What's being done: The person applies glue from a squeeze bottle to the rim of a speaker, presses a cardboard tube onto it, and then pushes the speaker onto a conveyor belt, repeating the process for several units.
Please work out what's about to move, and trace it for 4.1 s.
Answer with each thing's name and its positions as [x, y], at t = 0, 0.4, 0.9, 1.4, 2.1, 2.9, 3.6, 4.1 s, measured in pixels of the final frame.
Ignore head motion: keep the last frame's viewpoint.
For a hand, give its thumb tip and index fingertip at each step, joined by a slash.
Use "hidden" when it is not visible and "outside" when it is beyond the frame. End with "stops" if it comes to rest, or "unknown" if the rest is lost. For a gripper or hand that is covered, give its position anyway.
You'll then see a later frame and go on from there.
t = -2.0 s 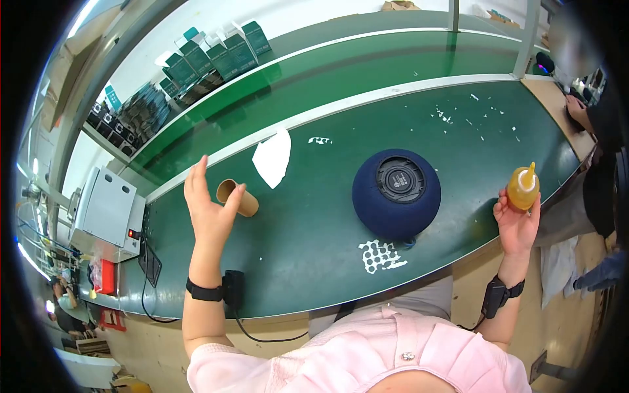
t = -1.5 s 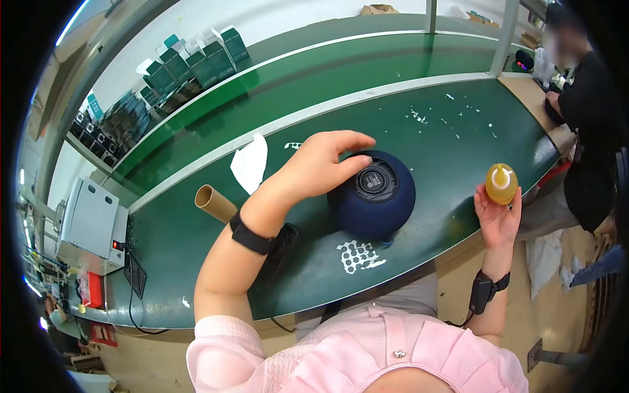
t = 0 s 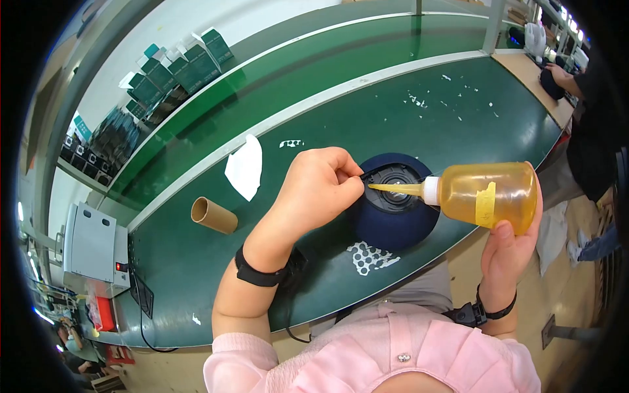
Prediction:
yellow glue squeeze bottle: [482, 195] [452, 272] [445, 273] [456, 266] [481, 225] [481, 234] [474, 248] [445, 260]
round navy blue speaker: [394, 200] [401, 198] [405, 196] [405, 198] [408, 199] [407, 202] [400, 204] [401, 204]
left hand: [352, 180]/[353, 177] [358, 188]/[350, 180] [363, 191]/[350, 179] [363, 190]/[348, 179] [370, 150]/[357, 144] [392, 161]/[407, 146] [370, 165]/[360, 140] [369, 164]/[359, 144]
right hand: [508, 222]/[525, 169] [500, 309]/[490, 244] [461, 318]/[476, 263] [491, 300]/[485, 245] [466, 255]/[540, 216] [466, 256]/[542, 223] [450, 276]/[539, 240] [462, 294]/[468, 244]

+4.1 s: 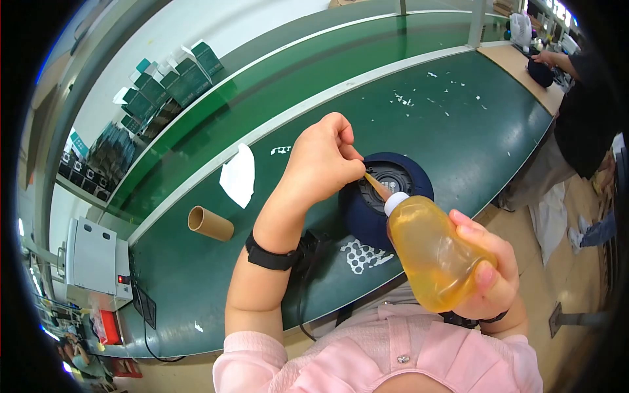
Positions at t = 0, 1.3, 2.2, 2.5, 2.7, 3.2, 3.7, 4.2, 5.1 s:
yellow glue squeeze bottle: [432, 251] [476, 234] [449, 260] [432, 275] [428, 280] [441, 275] [460, 258] [461, 260] [449, 255]
round navy blue speaker: [386, 199] [393, 208] [388, 214] [385, 212] [385, 211] [388, 214] [388, 214] [392, 216] [373, 220]
left hand: [354, 164]/[344, 145] [401, 163]/[410, 150] [356, 172]/[345, 147] [346, 184]/[333, 159] [342, 188]/[328, 162] [346, 187]/[331, 161] [347, 189]/[333, 164] [392, 175]/[401, 152] [344, 173]/[336, 148]
right hand: [452, 283]/[455, 234] [459, 256]/[534, 223] [491, 291]/[486, 238] [474, 320]/[465, 266] [467, 325]/[461, 270] [484, 311]/[471, 257] [507, 279]/[488, 234] [502, 284]/[495, 236] [474, 283]/[495, 228]

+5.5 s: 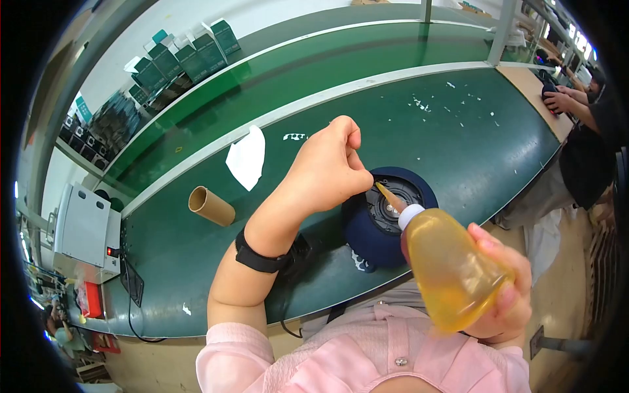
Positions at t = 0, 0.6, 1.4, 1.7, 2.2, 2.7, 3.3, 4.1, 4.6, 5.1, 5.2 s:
yellow glue squeeze bottle: [448, 265] [485, 244] [474, 258] [473, 256] [470, 264] [517, 226] [498, 195] [548, 250] [573, 259] [558, 240] [556, 238]
round navy blue speaker: [390, 216] [391, 214] [391, 215] [391, 212] [398, 217] [403, 214] [402, 213] [402, 213] [403, 212] [460, 110] [475, 90]
left hand: [357, 174]/[348, 149] [359, 174]/[347, 151] [405, 170]/[417, 158] [401, 159]/[416, 139] [388, 165]/[389, 137] [386, 166]/[380, 140] [380, 158]/[366, 136] [326, 324]/[318, 312] [393, 279]/[387, 276] [469, 129]/[462, 125] [483, 134]/[478, 113]
right hand: [479, 316]/[477, 253] [479, 270]/[543, 241] [483, 282]/[527, 264] [462, 278]/[529, 264] [458, 284]/[523, 260] [532, 258]/[558, 223] [510, 200]/[485, 189] [535, 242]/[518, 233] [561, 247]/[560, 233] [550, 240]/[541, 221] [547, 238]/[537, 219]

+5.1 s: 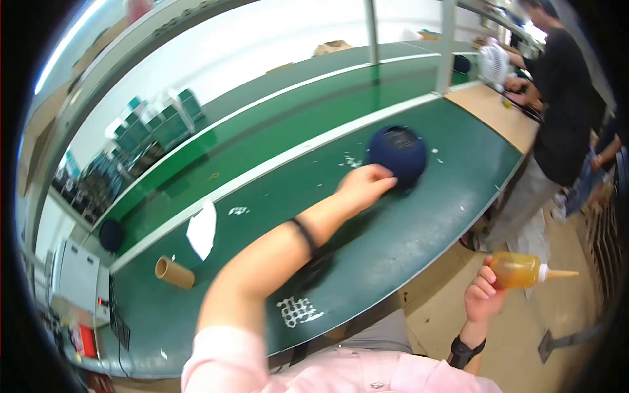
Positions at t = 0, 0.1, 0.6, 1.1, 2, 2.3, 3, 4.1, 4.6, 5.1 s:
yellow glue squeeze bottle: [517, 270] [514, 269] [478, 235] [411, 221] [418, 224] [415, 221] [413, 228] [416, 229] [415, 232] [409, 230]
brown cardboard tube: [175, 273] [175, 273] [175, 273] [175, 273] [175, 273] [175, 273] [175, 273] [207, 221] [251, 222] [255, 221]
round navy blue speaker: [397, 157] [415, 130] [500, 108] stops
round navy blue speaker: [110, 236] [110, 236] [110, 236] [111, 233] [120, 222] [115, 215] [269, 250] [277, 250] stops
left hand: [394, 181]/[390, 177] [417, 179]/[413, 157] [237, 286]/[243, 267] [120, 249]/[107, 243] [128, 235]/[113, 222] [123, 231]/[107, 219] [263, 284]/[251, 256] [220, 232]/[200, 181] [261, 236]/[253, 190] [263, 238]/[253, 191]
right hand: [508, 271]/[491, 256] [504, 270]/[485, 255] [469, 243]/[440, 233] [410, 229]/[377, 226] [419, 229]/[383, 228] [413, 228]/[382, 225] [418, 229]/[379, 230] [424, 228]/[382, 229] [423, 230]/[382, 230] [414, 231]/[373, 230]

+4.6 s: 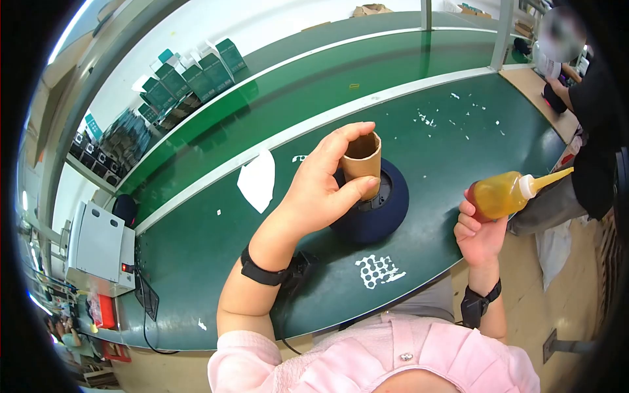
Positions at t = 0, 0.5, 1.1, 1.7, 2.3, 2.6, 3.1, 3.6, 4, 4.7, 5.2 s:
yellow glue squeeze bottle: [499, 196] [495, 193] [499, 195] [492, 198] [500, 211] [509, 215] [517, 214] [495, 221] [472, 263] [494, 235] [495, 243]
brown cardboard tube: [362, 165] [361, 166] [279, 165] [204, 227] stops
round navy blue speaker: [370, 200] [370, 200] [370, 200] [370, 200] [357, 202] [354, 204] [414, 216] stops
left hand: [372, 182]/[367, 128] [368, 186]/[366, 129] [288, 182]/[249, 130] [192, 206]/[177, 207] [352, 169]/[354, 156] [347, 166]/[352, 157] [380, 191]/[381, 187] [380, 190]/[380, 187] [380, 188]/[380, 186] [378, 163]/[376, 162] [416, 174]/[430, 168]
right hand: [504, 195]/[471, 190] [497, 194]/[462, 189] [502, 196]/[471, 193] [505, 198]/[471, 190] [523, 215]/[499, 194] [533, 221]/[509, 196] [540, 235]/[538, 199] [501, 247]/[539, 195] [456, 298]/[522, 257] [475, 265]/[544, 213] [470, 271]/[542, 226]

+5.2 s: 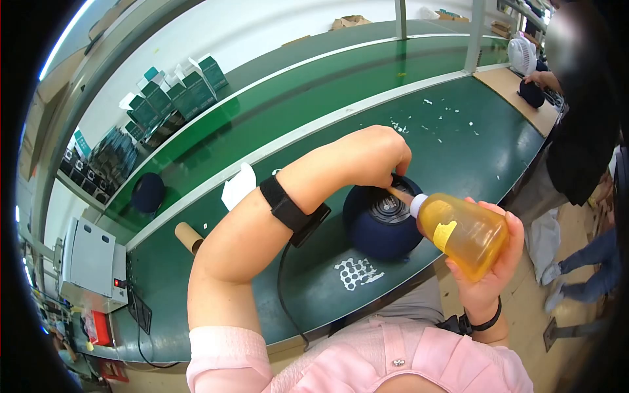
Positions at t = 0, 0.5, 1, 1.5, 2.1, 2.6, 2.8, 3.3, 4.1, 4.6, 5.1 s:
yellow glue squeeze bottle: [460, 233] [441, 248] [437, 254] [440, 261] [461, 246] [467, 245] [472, 240] [439, 238] [440, 241] [452, 229] [449, 228]
round navy blue speaker: [385, 216] [398, 211] [404, 210] [405, 210] [408, 209] [406, 210] [404, 204] [404, 198] [406, 195] [403, 197] [397, 198]
left hand: [384, 178]/[397, 171] [372, 188]/[369, 185] [373, 187]/[367, 185] [373, 189]/[367, 186] [371, 189]/[365, 192] [404, 170]/[406, 167] [387, 166]/[387, 162] [373, 174]/[374, 172] [370, 179]/[371, 177] [366, 190]/[368, 188] [388, 164]/[389, 159]
right hand: [439, 261]/[506, 211] [424, 268]/[483, 241] [422, 279]/[461, 263] [436, 290]/[465, 255] [449, 268]/[504, 245] [442, 266]/[508, 236] [449, 266]/[516, 232] [425, 260]/[480, 234] [428, 265]/[472, 246] [437, 245]/[493, 222] [432, 244]/[484, 221]

